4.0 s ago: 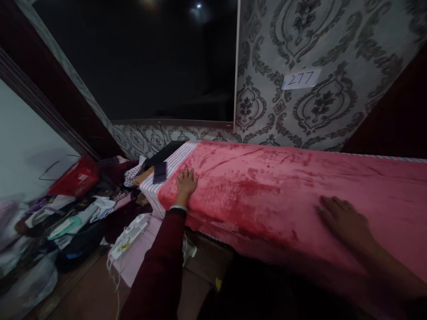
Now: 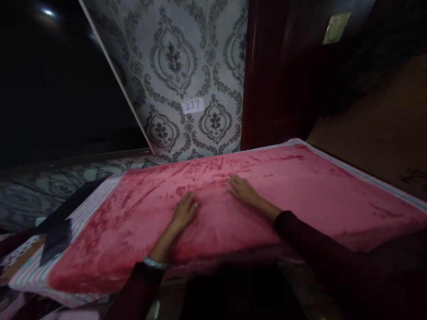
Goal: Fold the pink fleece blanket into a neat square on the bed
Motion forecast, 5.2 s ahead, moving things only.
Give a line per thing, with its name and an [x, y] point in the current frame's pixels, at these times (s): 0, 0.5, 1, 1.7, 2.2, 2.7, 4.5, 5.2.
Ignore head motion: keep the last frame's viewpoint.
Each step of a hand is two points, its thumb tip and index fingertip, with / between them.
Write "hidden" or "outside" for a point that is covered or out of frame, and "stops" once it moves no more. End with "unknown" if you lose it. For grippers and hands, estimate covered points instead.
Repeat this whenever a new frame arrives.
left hand: [195, 203]/[193, 193] [192, 192]/[190, 185] [189, 191]/[188, 184] [190, 194]/[189, 186] [189, 195]/[188, 187] [189, 190]/[188, 185] unknown
right hand: [228, 188]/[225, 179] [241, 178]/[239, 171] [326, 166]/[326, 162] [202, 186]/[197, 179] unknown

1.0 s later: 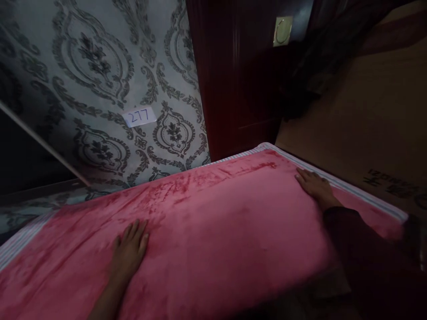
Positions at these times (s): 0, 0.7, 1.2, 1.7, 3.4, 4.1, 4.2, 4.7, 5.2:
right hand: [298, 176]/[297, 170] [160, 225]/[155, 214] unknown

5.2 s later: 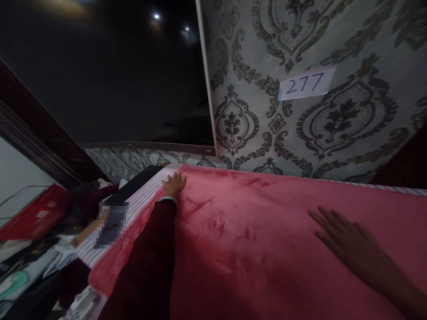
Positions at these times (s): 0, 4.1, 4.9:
pink fleece blanket: [280, 244] [285, 302] [287, 292]
left hand: [184, 174]/[180, 177] [110, 260]/[110, 262] [160, 243]/[155, 227]

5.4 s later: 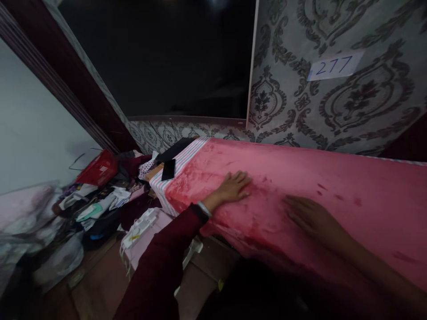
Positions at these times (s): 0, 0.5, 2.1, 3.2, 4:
pink fleece blanket: [290, 203] [290, 203] hidden [308, 215] [319, 228]
left hand: [250, 195]/[251, 180] [205, 174]/[205, 164] unknown
right hand: [286, 210]/[278, 199] [277, 211]/[271, 197] [274, 206]/[271, 191] [303, 185]/[295, 185] [348, 182]/[336, 180]

